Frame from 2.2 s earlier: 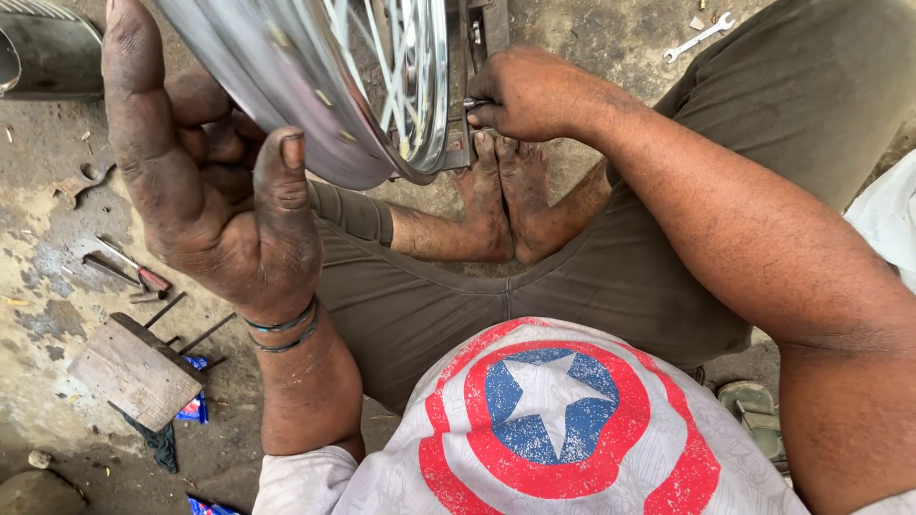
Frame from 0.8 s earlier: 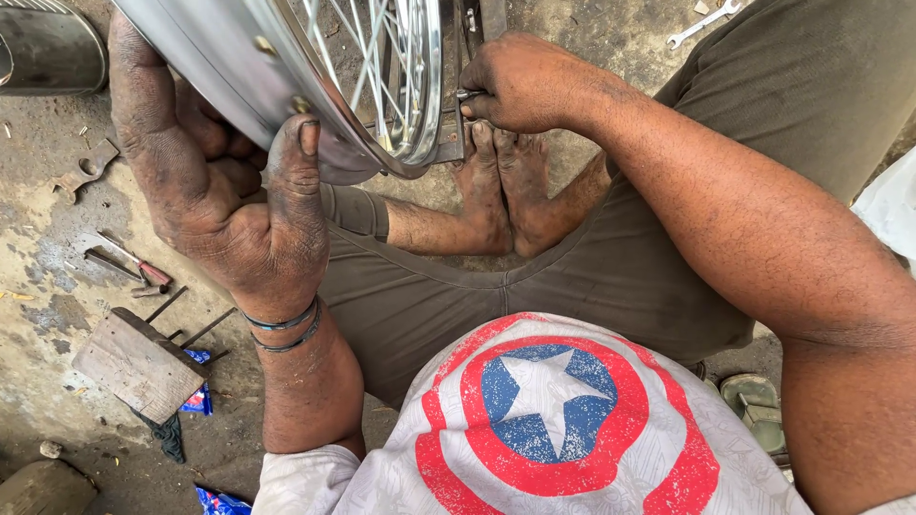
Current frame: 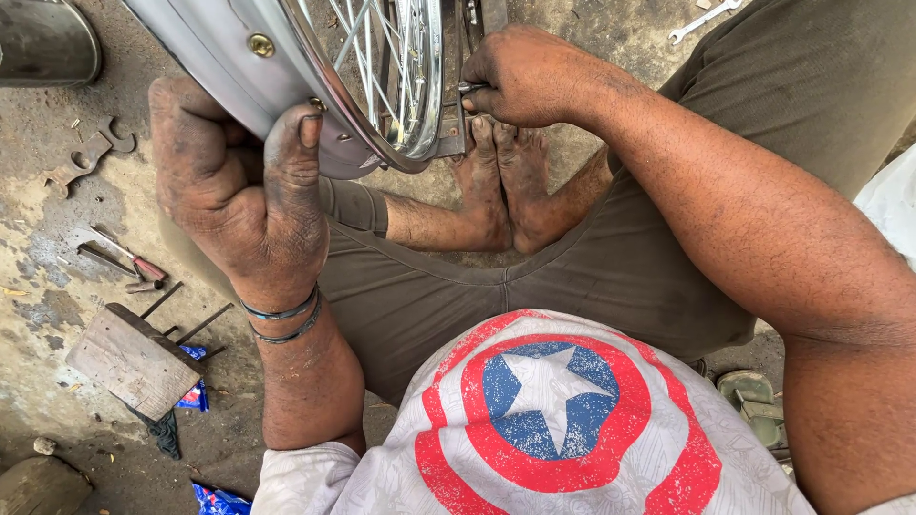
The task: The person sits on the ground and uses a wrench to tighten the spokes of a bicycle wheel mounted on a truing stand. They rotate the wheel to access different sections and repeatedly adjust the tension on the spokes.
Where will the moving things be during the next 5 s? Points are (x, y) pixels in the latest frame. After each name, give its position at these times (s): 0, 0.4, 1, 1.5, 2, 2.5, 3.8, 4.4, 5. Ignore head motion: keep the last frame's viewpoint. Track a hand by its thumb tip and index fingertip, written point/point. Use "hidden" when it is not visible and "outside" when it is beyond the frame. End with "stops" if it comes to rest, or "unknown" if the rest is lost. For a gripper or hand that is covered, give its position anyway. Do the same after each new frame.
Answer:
silver spoked wheel: (315, 69) (320, 67) (319, 63) (317, 68) (323, 67) (313, 71) (347, 71) (341, 63) (331, 61)
small metal spoke wrench: (469, 87) (470, 85) (436, 80) (423, 101) (411, 120) hidden hidden hidden hidden
left hand: (321, 122)/(269, 115) (393, 157)/(389, 143) (402, 152)/(380, 110) (398, 142)/(390, 121) (396, 144)/(392, 119) (391, 141)/(387, 112) (395, 143)/(377, 125) stops
right hand: (469, 106)/(478, 94) (469, 104)/(477, 92) (463, 71)/(448, 64) (423, 113)/(422, 98) (419, 125)/(457, 105) (418, 117)/(420, 98) (421, 123)/(424, 100) (426, 109)/(431, 83) (425, 121)/(422, 96)

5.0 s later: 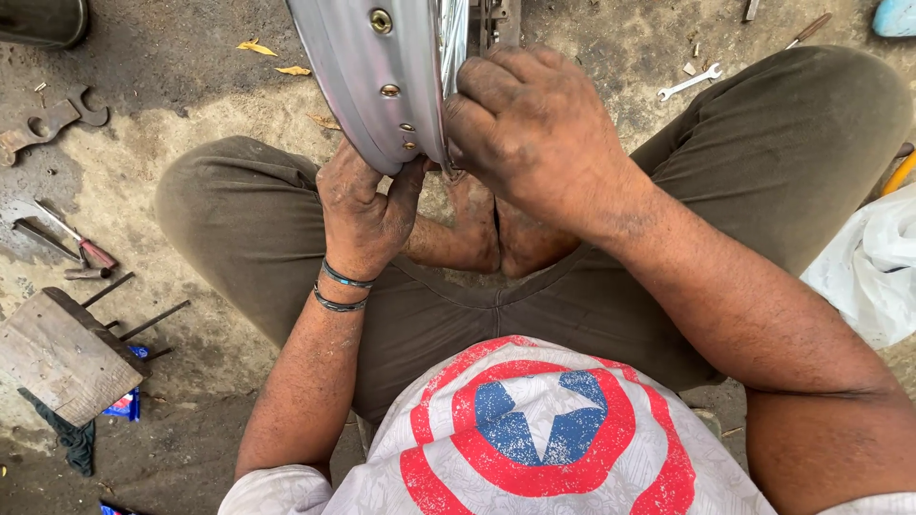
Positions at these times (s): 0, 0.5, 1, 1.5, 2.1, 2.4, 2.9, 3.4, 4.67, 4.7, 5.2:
silver spoked wheel: (384, 72) (376, 54) (408, 34) (378, 73) (389, 85) (405, 90) (400, 89) (400, 90) (391, 96) stops
small metal spoke wrench: hidden hidden outside (516, 39) (488, 109) (493, 109) (493, 108) (492, 110) stops
left hand: (430, 156)/(419, 142) (420, 151)/(400, 141) outside (272, 131)/(299, 78) (348, 71)/(344, 69) (341, 77)/(346, 69) (359, 156)/(367, 127) (421, 168)/(416, 144) (387, 140)/(283, 80) (388, 140)/(285, 80) (394, 140)/(302, 75)
right hand: (467, 144)/(473, 121) (460, 107)/(476, 102) outside/(578, 8) outside/(584, 36) (499, 124)/(497, 109) (496, 125)/(499, 114) (494, 124)/(496, 113) stops

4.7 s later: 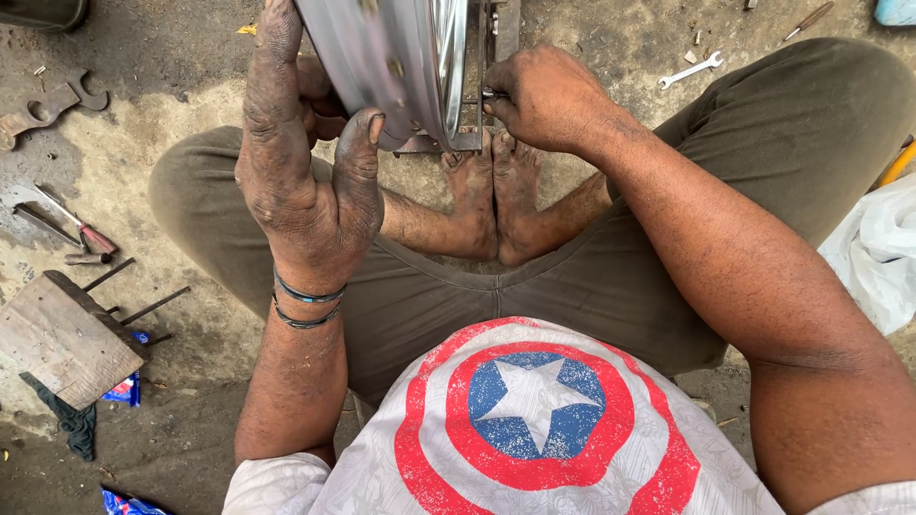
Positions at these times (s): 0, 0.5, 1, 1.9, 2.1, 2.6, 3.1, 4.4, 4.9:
silver spoked wheel: (389, 64) (388, 70) (389, 66) (373, 61) (369, 54) (358, 52) (361, 58) outside outside
small metal spoke wrench: (491, 94) (491, 94) (490, 83) (477, 67) (435, 79) (434, 89) (440, 102) hidden hidden
left hand: (386, 112)/(277, 44) (392, 113)/(295, 39) (403, 152)/(379, 122) (391, 139)/(361, 116) (412, 132)/(406, 115) (414, 126)/(409, 116) (412, 128)/(406, 115) (472, 119)/(448, 69) (479, 112)/(457, 63)
right hand: (494, 105)/(496, 96) (492, 107)/(494, 96) (494, 100)/(493, 86) (506, 77)/(484, 59) (458, 91)/(453, 73) (443, 87)/(438, 74) (465, 85)/(472, 81) (510, 90)/(505, 76) (507, 76)/(499, 66)

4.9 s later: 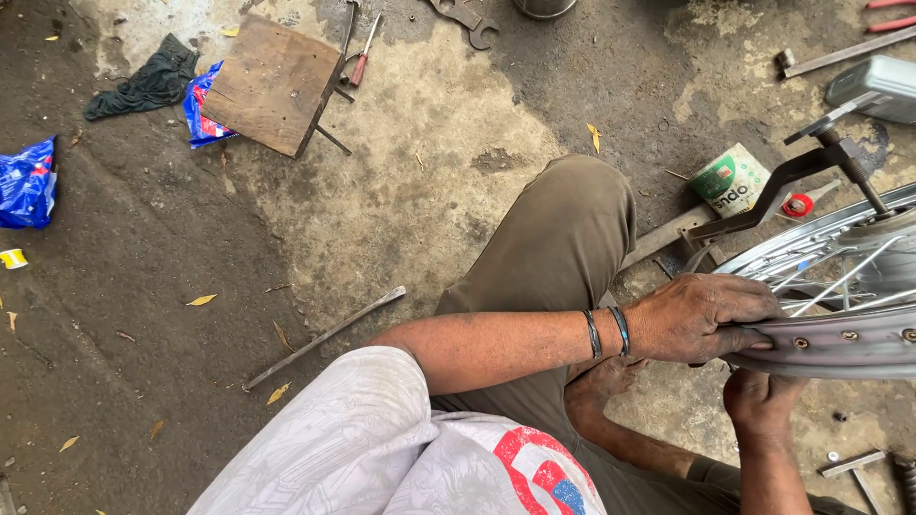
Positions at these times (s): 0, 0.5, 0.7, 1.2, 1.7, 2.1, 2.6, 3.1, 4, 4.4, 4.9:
silver spoked wheel: (837, 293) (836, 303) (850, 299) outside outside (784, 279) (780, 260) (802, 269) (807, 229) (796, 229) (871, 261)
small metal spoke wrench: hidden hidden hidden (843, 346) outside (875, 353) (741, 324) (741, 321) stops
left hand: (765, 349)/(783, 316) (754, 349)/(781, 318) (752, 343)/(777, 318) (790, 327)/(773, 302) outside (798, 220)/(781, 214) (779, 232)/(774, 227) (756, 249)/(760, 242) (714, 312)/(731, 299) (709, 312)/(724, 297) (768, 299)/(810, 257)
right hand: (767, 345)/(759, 332) (795, 361)/(818, 354) (778, 341)/(790, 347) (844, 352)/(825, 356) (915, 364)/(878, 370) (854, 373)/(839, 359) (722, 318)/(726, 328) (722, 316)/(727, 323) (719, 320)/(722, 328) (717, 320)/(721, 332) (720, 321)/(723, 337)

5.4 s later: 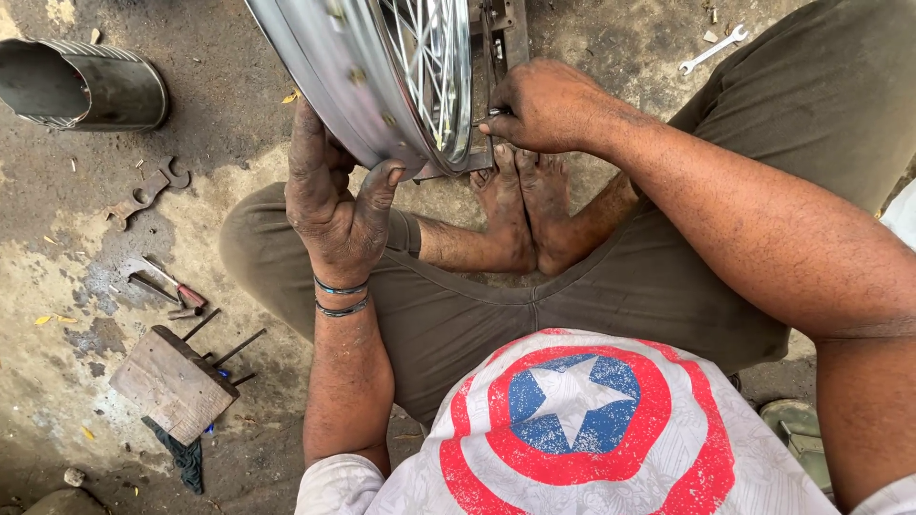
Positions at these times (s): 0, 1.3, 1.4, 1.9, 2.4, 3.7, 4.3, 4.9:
silver spoked wheel: (375, 74) (354, 68) (357, 68) (358, 61) (356, 68) (355, 59) (358, 46) (365, 1)
small metal spoke wrench: (495, 112) (462, 94) (459, 92) hidden hidden hidden hidden outside
left hand: (403, 174)/(308, 103) (427, 179)/(407, 147) (435, 172)/(424, 136) (444, 154)/(434, 121) (442, 152)/(433, 126) (431, 152)/(429, 126) (430, 152)/(430, 135) outside
right hand: (487, 131)/(513, 122) (505, 91)/(486, 73) (498, 96)/(477, 80) (462, 106)/(457, 94) (455, 127)/(445, 100) (472, 103)/(479, 104) (470, 107)/(478, 112) (529, 4)/outside

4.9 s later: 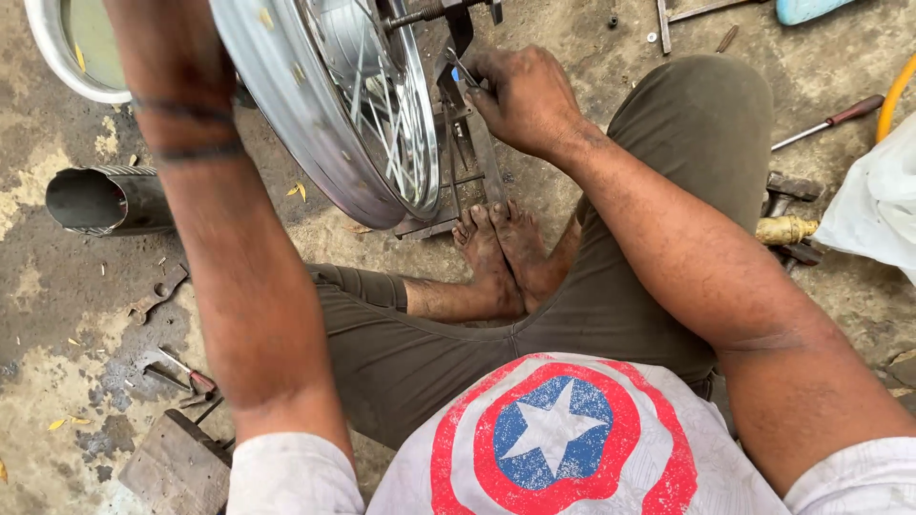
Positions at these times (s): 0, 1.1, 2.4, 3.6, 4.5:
silver spoked wheel: (336, 93) (370, 146) (359, 144) stops
small metal spoke wrench: (462, 69) (466, 158) (460, 157) stops
left hand: (233, 7)/(225, 26) (341, 158)/(340, 155) (356, 163)/(352, 161) (398, 218)/(383, 195) (408, 212)/(393, 193)
right hand: (475, 82)/(476, 72) (475, 174)/(470, 157) (469, 164)/(457, 150) (461, 165)/(455, 150) (462, 167)/(456, 151)

